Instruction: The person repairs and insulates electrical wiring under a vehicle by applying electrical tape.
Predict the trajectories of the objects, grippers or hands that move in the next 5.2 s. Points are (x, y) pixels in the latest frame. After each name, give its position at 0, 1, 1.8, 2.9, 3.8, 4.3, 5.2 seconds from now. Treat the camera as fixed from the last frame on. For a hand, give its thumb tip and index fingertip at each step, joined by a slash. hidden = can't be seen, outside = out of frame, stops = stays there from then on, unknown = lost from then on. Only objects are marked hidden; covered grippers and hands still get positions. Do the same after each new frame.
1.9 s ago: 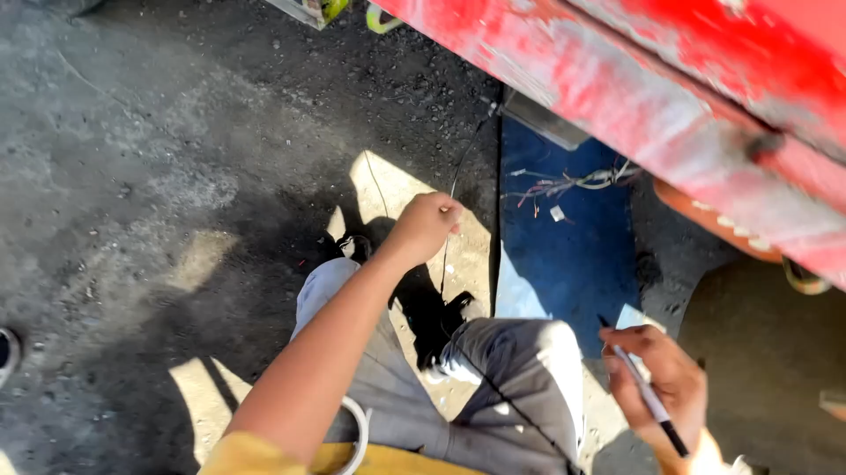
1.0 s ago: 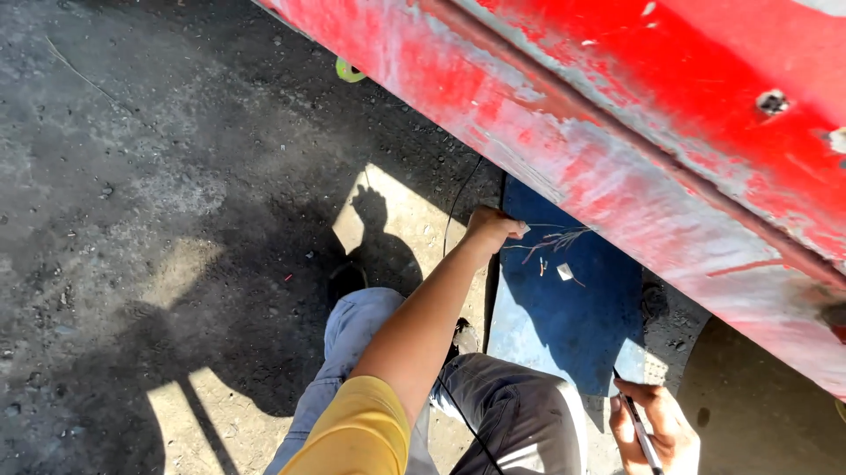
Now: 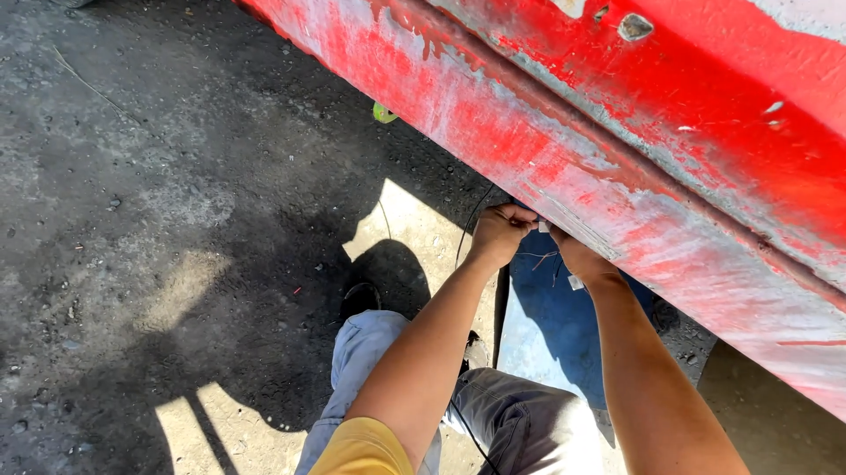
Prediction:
black and white marker pen: (615, 283) (580, 242) (580, 243) hidden hidden hidden hidden
thin wire with white tape label: (543, 226) (541, 242) (541, 243) (544, 232) stops
right hand: (552, 225)/(555, 218) (543, 243)/(549, 242) (549, 250)/(552, 231) (565, 230)/(559, 222) (553, 231)/(551, 230) stops

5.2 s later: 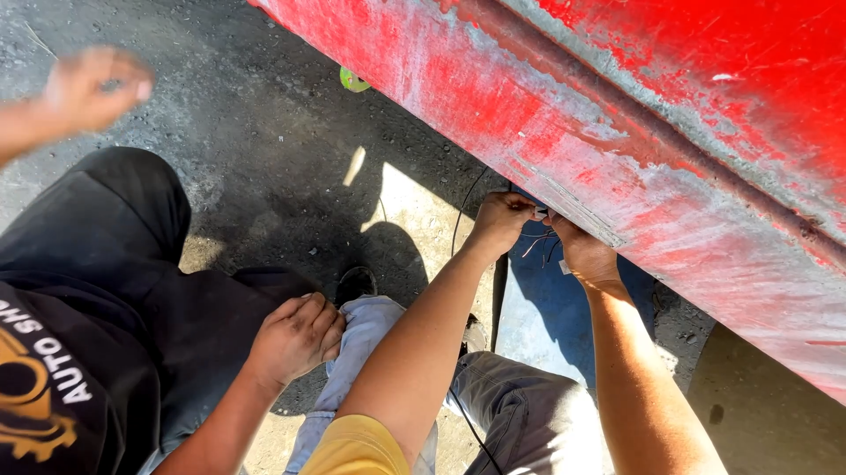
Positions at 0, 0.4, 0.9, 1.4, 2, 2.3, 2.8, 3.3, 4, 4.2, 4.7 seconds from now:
black and white marker pen: hidden hidden hidden hidden hidden hidden hidden hidden (605, 243) (510, 424) (580, 305)
right hand: (555, 212)/(551, 208) (551, 216)/(548, 212) (552, 208)/(549, 203) (554, 210)/(550, 206) (552, 211)/(549, 207) (554, 214)/(550, 212) (553, 214)/(549, 210) (552, 215)/(552, 208) (568, 224)/(584, 243) (461, 355)/(447, 342) (560, 272)/(548, 243)

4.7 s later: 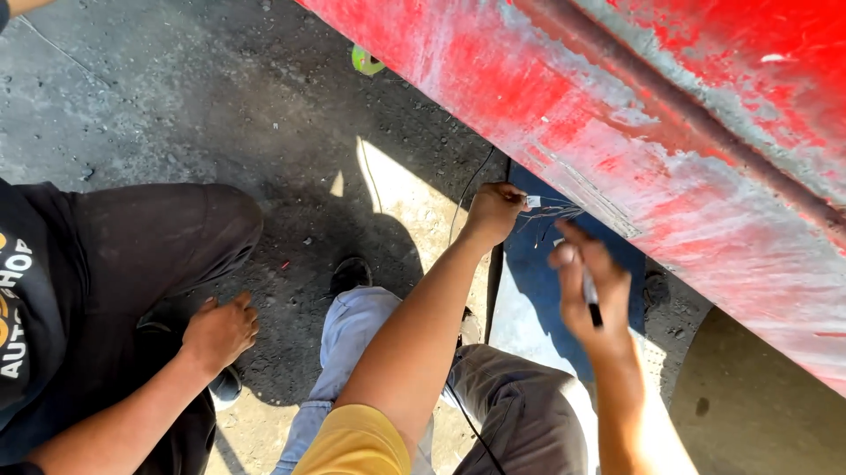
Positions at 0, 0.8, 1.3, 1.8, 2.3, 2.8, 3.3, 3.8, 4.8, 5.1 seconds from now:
black and white marker pen: (588, 288) (575, 213) (574, 219) (594, 225) hidden hidden hidden (599, 228) (603, 227) hidden
right hand: (570, 255)/(558, 227) (550, 195)/(554, 179) (551, 200)/(558, 183) (572, 195)/(567, 190) (576, 199)/(576, 179) (558, 205)/(558, 199) (565, 201)/(562, 191) (574, 200)/(557, 203) (570, 197)/(557, 190) (568, 198)/(557, 199)

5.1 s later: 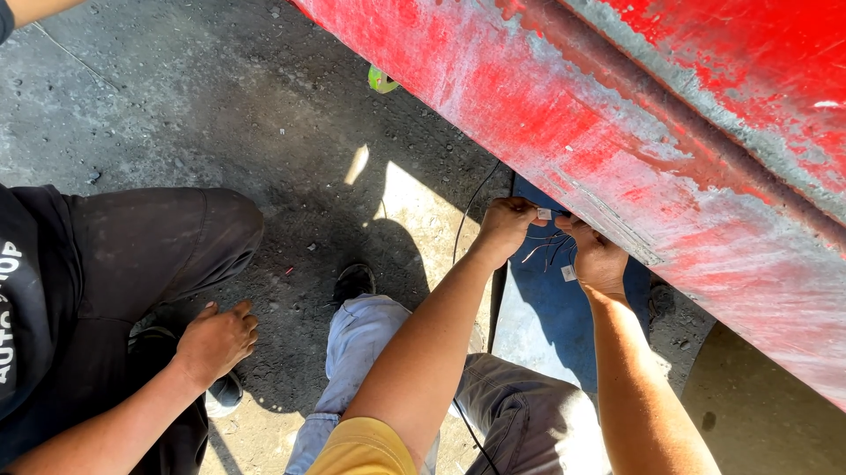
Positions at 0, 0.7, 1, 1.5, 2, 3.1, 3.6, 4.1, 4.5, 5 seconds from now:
black and white marker pen: hidden hidden hidden (651, 242) (609, 235) (606, 234) (603, 233) (598, 231) stops
thin wire with white tape label: (543, 214) (543, 214) (547, 215) (587, 227) (553, 221) stops
left hand: (537, 209)/(547, 211) (536, 213)/(547, 214) (542, 213)/(551, 214) (578, 222)/(587, 228) (545, 217)/(550, 226) (543, 215)/(553, 219) stops
right hand: (577, 215)/(566, 215) (570, 216)/(563, 214) (576, 217)/(564, 216) (624, 237)/(617, 224) (588, 222)/(577, 219) (580, 225)/(574, 220) (579, 224)/(572, 218) (574, 224)/(570, 216) stops

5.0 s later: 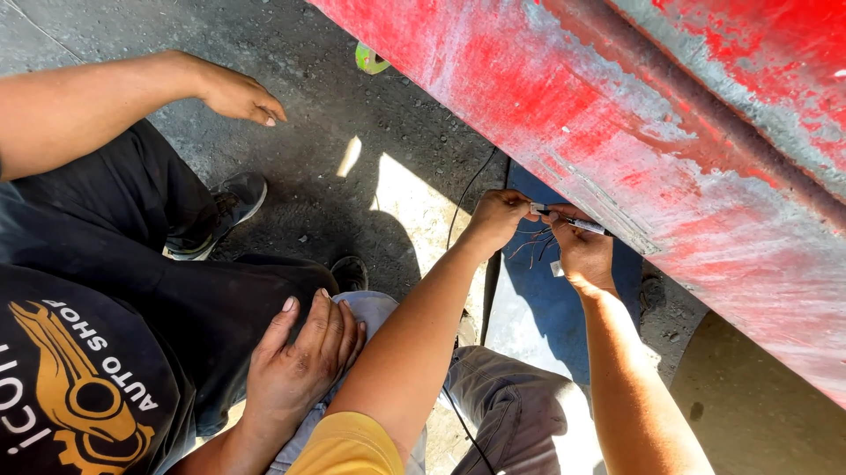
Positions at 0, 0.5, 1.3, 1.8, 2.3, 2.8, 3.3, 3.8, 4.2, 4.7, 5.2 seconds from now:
black and white marker pen: (580, 223) (579, 223) (580, 224) (578, 223) (580, 223) (579, 222) (578, 222) (584, 224) (594, 226) (680, 402) outside
thin wire with white tape label: (537, 208) (537, 208) (536, 210) (533, 209) (533, 208) (534, 208) (534, 208) (535, 209) (532, 203) (569, 239) (569, 239)
left hand: (528, 208)/(540, 209) (528, 209)/(539, 211) (526, 210)/(537, 214) (525, 208)/(536, 212) (526, 209)/(537, 214) (525, 209)/(537, 212) (526, 209)/(537, 213) (526, 210)/(537, 214) (525, 206)/(533, 207) (501, 194)/(495, 206) (488, 244)/(510, 211)
right hand: (558, 220)/(551, 212) (556, 220)/(548, 214) (555, 220)/(548, 215) (554, 219)/(547, 214) (555, 219)/(549, 214) (553, 218)/(547, 213) (554, 219)/(548, 215) (558, 218)/(553, 214) (583, 211)/(576, 209) (643, 368)/(633, 354) (626, 457)/(630, 445)

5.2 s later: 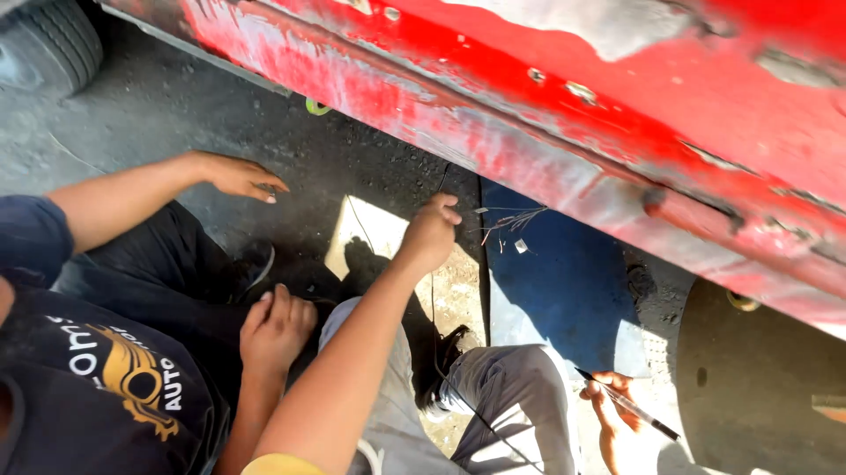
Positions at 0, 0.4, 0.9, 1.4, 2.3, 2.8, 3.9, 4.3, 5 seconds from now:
black and white marker pen: (628, 404) (576, 469) outside outside (567, 400) (556, 348) (533, 382) (541, 385) (586, 459)
white tape roll: (366, 459) (366, 459) (366, 459) (366, 459) outside outside (277, 461) (353, 435) (361, 464)
left hand: (440, 228)/(454, 203) (446, 384)/(476, 352) outside/(517, 456) (460, 467)/(498, 432) (374, 461)/(357, 406) (292, 472)/(292, 438) (258, 433)/(259, 409) (341, 399)/(343, 378) (433, 450)/(434, 433)
right hand: (595, 391)/(597, 381) (545, 457)/(542, 433) outside/(495, 471) outside/(464, 474) (542, 403)/(551, 382) (521, 371)/(530, 351) (515, 397)/(520, 367) (523, 396)/(528, 366) (559, 444)/(568, 433)

